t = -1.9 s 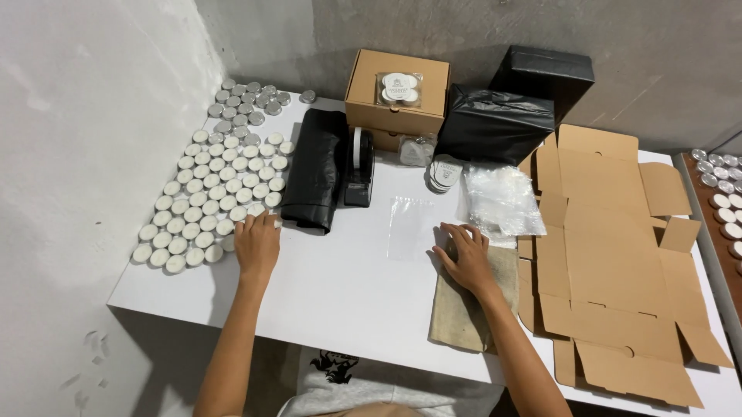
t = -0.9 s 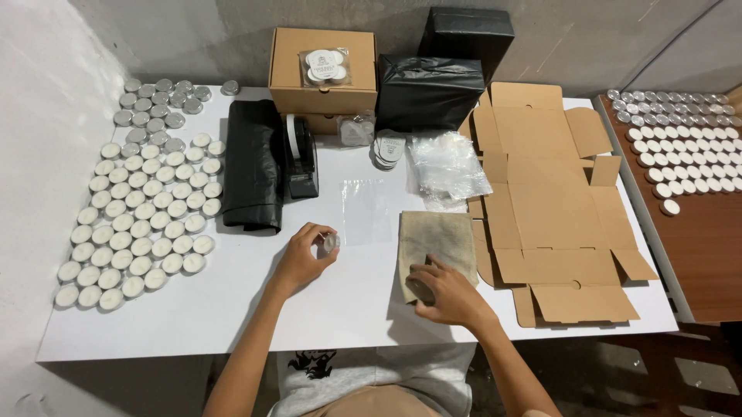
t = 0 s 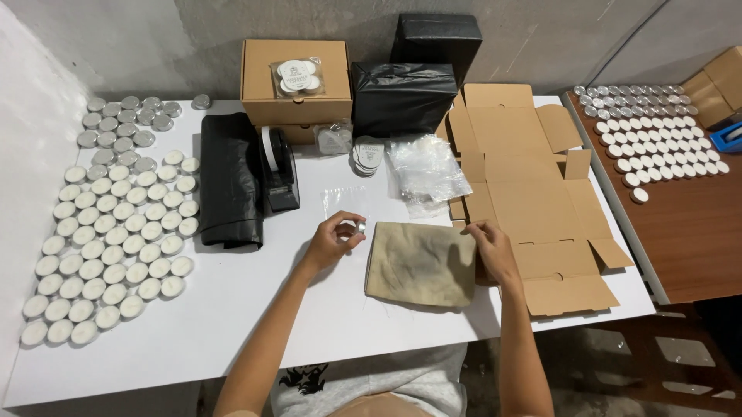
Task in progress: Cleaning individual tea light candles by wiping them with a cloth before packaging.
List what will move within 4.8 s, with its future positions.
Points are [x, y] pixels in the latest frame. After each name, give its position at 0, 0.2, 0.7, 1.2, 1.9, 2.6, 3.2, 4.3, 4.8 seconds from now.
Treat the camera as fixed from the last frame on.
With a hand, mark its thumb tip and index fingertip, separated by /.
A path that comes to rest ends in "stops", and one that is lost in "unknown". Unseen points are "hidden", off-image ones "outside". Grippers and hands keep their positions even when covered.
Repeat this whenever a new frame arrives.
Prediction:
white tea light in metal cup: [359, 228] [381, 245] [349, 223] [385, 199] [382, 228] [366, 215] [368, 219] stops
folded beige cloth: [422, 265] [423, 276] [436, 242] [407, 219] [387, 238] [382, 233] stops
left hand: [365, 239]/[364, 223] [387, 255]/[384, 238] [357, 232]/[351, 216] [394, 208]/[391, 186] [391, 239]/[382, 214] [375, 227]/[366, 201] [377, 228]/[369, 205] [375, 230]/[370, 207] [372, 232]/[367, 207]
right hand: [468, 223]/[465, 226] [443, 257]/[454, 226] [448, 245]/[448, 227] [401, 223]/[438, 165] [386, 221]/[389, 204] [381, 228]/[380, 207] [385, 219]/[380, 211] [389, 223]/[385, 217] [383, 230]/[381, 225]

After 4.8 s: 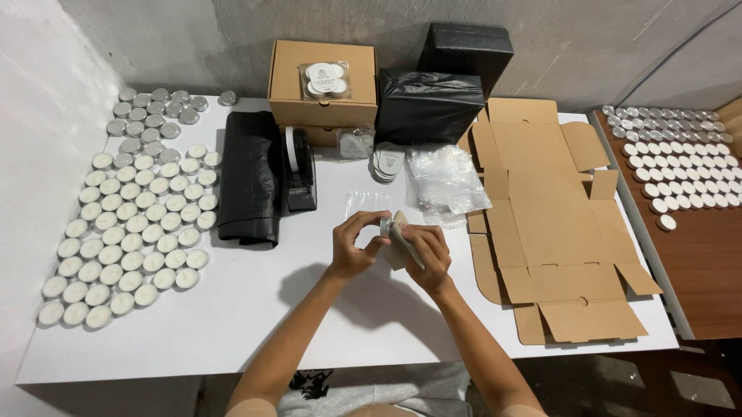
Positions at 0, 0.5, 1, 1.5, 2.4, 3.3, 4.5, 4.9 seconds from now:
white tea light in metal cup: [385, 227] [388, 228] [382, 221] [390, 223] [389, 224] [392, 229] [380, 215] [378, 213]
folded beige cloth: [402, 241] [405, 236] [398, 240] [403, 227] [421, 213] [412, 243] [405, 264] [400, 259]
left hand: [392, 239]/[389, 214] [394, 240]/[391, 214] [390, 232]/[385, 209] [397, 234]/[393, 210] [395, 235]/[394, 211] [397, 239]/[392, 215] [387, 223]/[377, 208] [385, 222]/[374, 203]
right hand: [404, 238]/[402, 232] [407, 229]/[405, 221] [398, 238]/[396, 233] [404, 227]/[398, 221] [406, 234]/[396, 227] [412, 222]/[410, 213] [397, 230]/[394, 222] [398, 235]/[395, 223]

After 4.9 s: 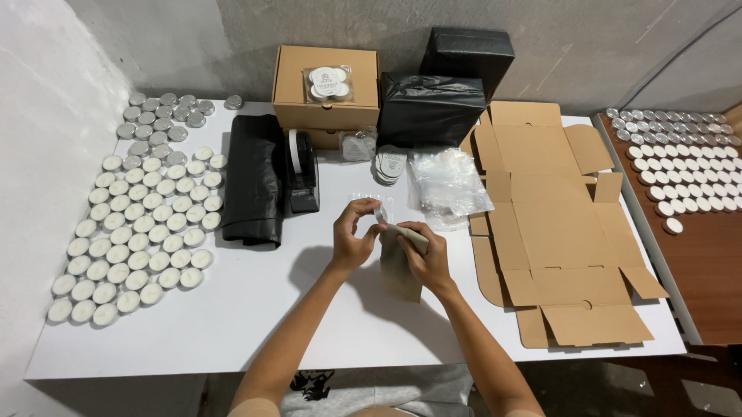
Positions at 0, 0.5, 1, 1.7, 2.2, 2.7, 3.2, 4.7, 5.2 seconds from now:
white tea light in metal cup: [380, 214] [382, 218] [381, 216] [388, 221] [394, 226] [396, 229] [394, 226] [397, 201] [385, 222]
folded beige cloth: [402, 261] [406, 246] [402, 234] [410, 233] [414, 228] [415, 222] [413, 232] [409, 221] [403, 230]
left hand: [388, 223]/[377, 205] [390, 228]/[380, 209] [389, 226]/[378, 209] [393, 230]/[388, 212] [397, 237]/[398, 213] [397, 238]/[399, 215] [396, 233]/[396, 212] [401, 211]/[396, 186] [390, 230]/[388, 208]
right hand: [400, 236]/[398, 224] [405, 232]/[401, 226] [402, 230]/[394, 226] [409, 230]/[403, 226] [411, 230]/[405, 228] [412, 222]/[406, 219] [408, 232]/[402, 229] [412, 203]/[412, 195] [394, 229]/[390, 226]

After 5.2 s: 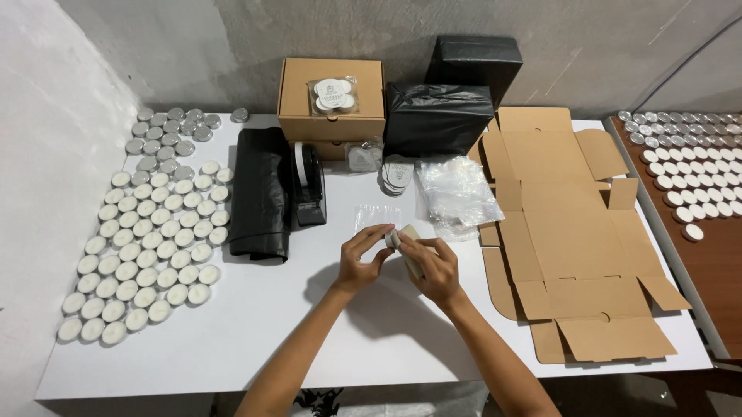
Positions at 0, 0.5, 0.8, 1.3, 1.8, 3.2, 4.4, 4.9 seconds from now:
folded beige cloth: [409, 248] [408, 243] [412, 245] [410, 254] [408, 244] [411, 272] [402, 271] [407, 239]
left hand: [396, 247]/[393, 225] [391, 252]/[389, 230] [397, 258]/[394, 236] [392, 256]/[390, 232] [387, 252]/[387, 230] [382, 255]/[388, 231] [388, 249]/[386, 231] [384, 245]/[387, 223]
right hand: [400, 246]/[396, 244] [403, 242]/[395, 240] [409, 246]/[402, 247] [402, 254]/[397, 256] [403, 243]/[399, 247] [407, 239]/[409, 232] [399, 241]/[401, 233] [396, 247]/[385, 246]

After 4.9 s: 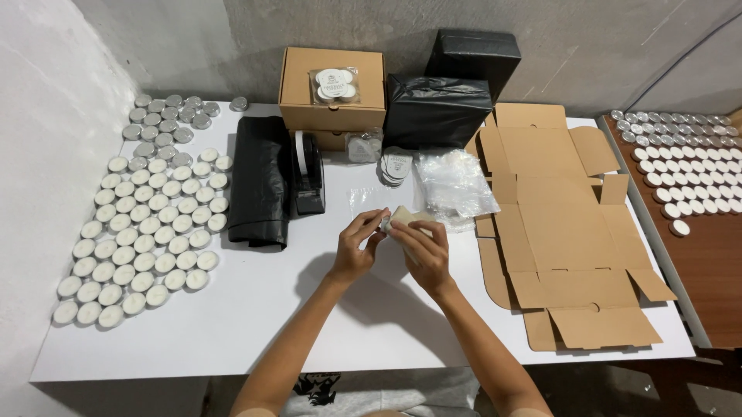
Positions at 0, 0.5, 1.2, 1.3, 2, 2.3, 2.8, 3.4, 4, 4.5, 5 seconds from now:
white tea light in metal cup: [384, 224] [388, 228] [379, 221] [378, 220] [380, 221] [390, 229] [393, 236] [391, 234] [384, 227] [385, 230] [380, 226]
folded beige cloth: [409, 224] [416, 222] [417, 225] [417, 226] [411, 228] [410, 230] [413, 223] [413, 226] [402, 240] [403, 233] [399, 241]
left hand: [385, 231]/[388, 209] [389, 232]/[393, 214] [379, 226]/[379, 210] [379, 226]/[379, 210] [381, 229]/[377, 211] [392, 238]/[392, 219] [393, 243]/[394, 224] [391, 240]/[392, 223] [386, 237]/[383, 218] [388, 236]/[387, 219] [380, 233]/[380, 215]
right hand: [398, 232]/[388, 230] [402, 236]/[389, 234] [402, 251]/[385, 246] [404, 246]/[387, 240] [401, 235]/[388, 235] [407, 231]/[398, 228] [406, 231]/[396, 228] [407, 231]/[397, 228] [400, 243]/[393, 233] [401, 233]/[395, 224] [396, 244]/[389, 235]

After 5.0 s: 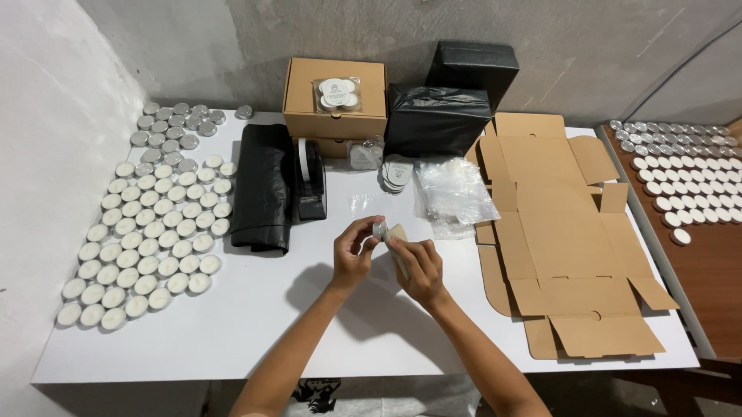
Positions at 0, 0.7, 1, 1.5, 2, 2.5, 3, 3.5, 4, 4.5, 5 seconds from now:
folded beige cloth: [399, 246] [402, 240] [402, 238] [403, 234] [407, 231] [403, 238] [406, 235] [403, 236] [416, 231] [420, 222] [405, 256]
right hand: [396, 248]/[389, 240] [401, 244]/[392, 236] [399, 242]/[389, 235] [400, 240]/[391, 232] [406, 236]/[398, 229] [400, 245]/[392, 239] [401, 243]/[392, 235] [402, 240]/[391, 235] [408, 245]/[395, 241] [411, 236]/[397, 233] [401, 237]/[396, 229]

